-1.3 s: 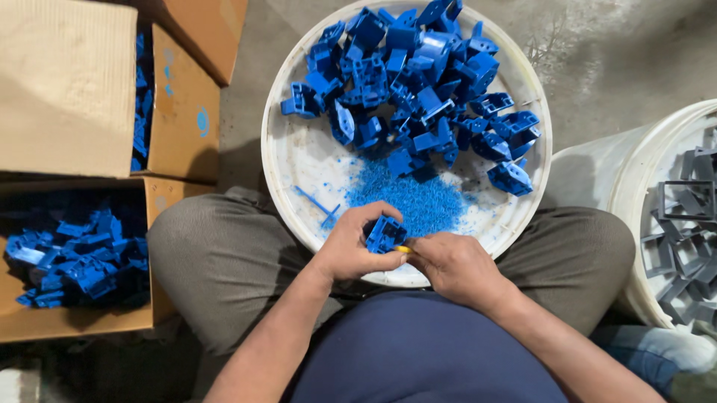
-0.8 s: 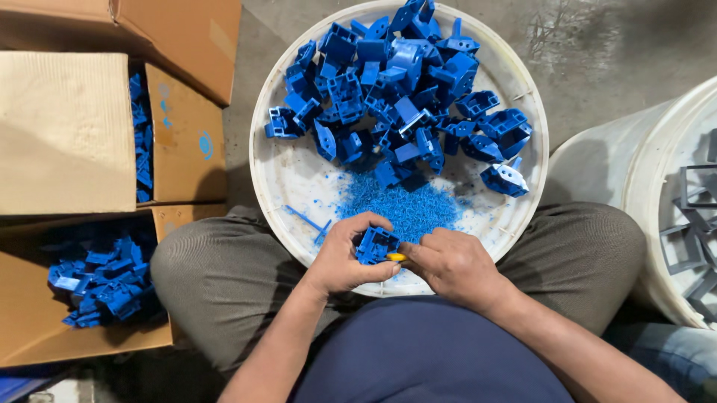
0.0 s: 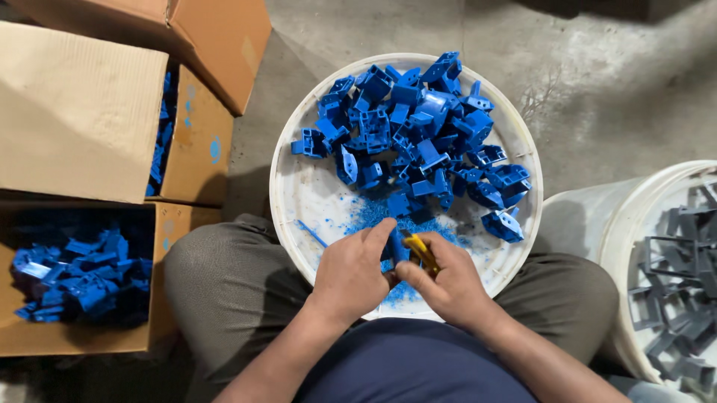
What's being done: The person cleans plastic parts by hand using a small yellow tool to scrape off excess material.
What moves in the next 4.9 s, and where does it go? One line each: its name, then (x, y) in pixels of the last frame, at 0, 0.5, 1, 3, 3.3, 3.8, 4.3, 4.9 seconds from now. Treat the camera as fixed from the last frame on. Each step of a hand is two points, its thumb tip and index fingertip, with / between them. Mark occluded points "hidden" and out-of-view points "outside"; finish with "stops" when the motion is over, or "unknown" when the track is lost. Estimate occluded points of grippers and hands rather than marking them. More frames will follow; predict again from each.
small yellow utility knife: (421, 252) (423, 240) (426, 239) (516, 228) (486, 252) (420, 243) (409, 251) (410, 256)
blue molded plastic part: (395, 249) (387, 248) (374, 246) hidden hidden hidden hidden hidden
blue molded plastic part: (502, 226) (502, 226) (502, 226) (506, 234) (464, 260) (394, 247) (385, 263) (387, 266)
left hand: (400, 269)/(389, 219) (402, 262)/(385, 236) (374, 256)/(369, 228) (264, 238)/(242, 213) (422, 269)/(415, 230) (388, 245)/(394, 230) (378, 223)/(385, 223) (384, 224)/(387, 223)
right hand: (408, 273)/(413, 249) (422, 243)/(417, 252) (429, 246)/(415, 233) (503, 239)/(523, 236) (465, 257)/(466, 245) (426, 247)/(414, 231) (381, 297)/(402, 245) (383, 297)/(407, 253)

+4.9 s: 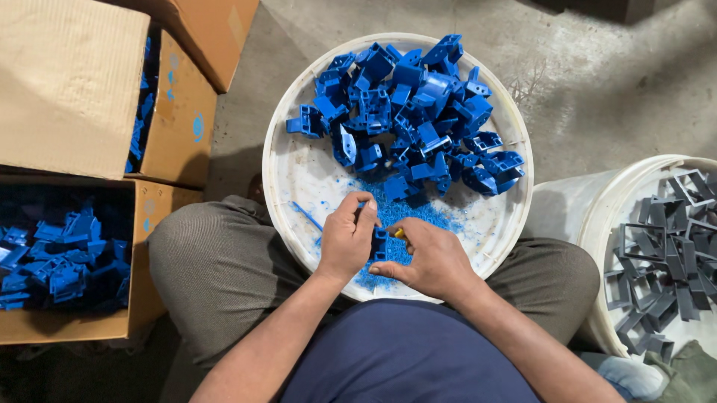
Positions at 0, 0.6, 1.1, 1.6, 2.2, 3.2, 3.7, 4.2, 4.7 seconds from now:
small yellow utility knife: (399, 234) (400, 242) (400, 251) (403, 241) (407, 230) (407, 237) (405, 247) (407, 234) (404, 246)
blue molded plastic part: (378, 243) (376, 244) (377, 244) (378, 234) (381, 238) (383, 239) (385, 243) (384, 234) (389, 233)
left hand: (373, 201)/(376, 201) (375, 205)/(378, 204) (375, 205)/(377, 204) (366, 199)/(373, 200) (368, 206)/(382, 224) (377, 209)/(379, 229) (380, 213)/(378, 239) (372, 208)/(375, 233) (378, 208)/(376, 233)
right hand: (372, 274)/(395, 231) (372, 273)/(404, 248) (371, 272)/(406, 259) (380, 255)/(399, 246) (377, 254)/(406, 238) (377, 258)/(409, 242) (380, 259)/(408, 256) (379, 257)/(411, 240) (383, 254)/(410, 253)

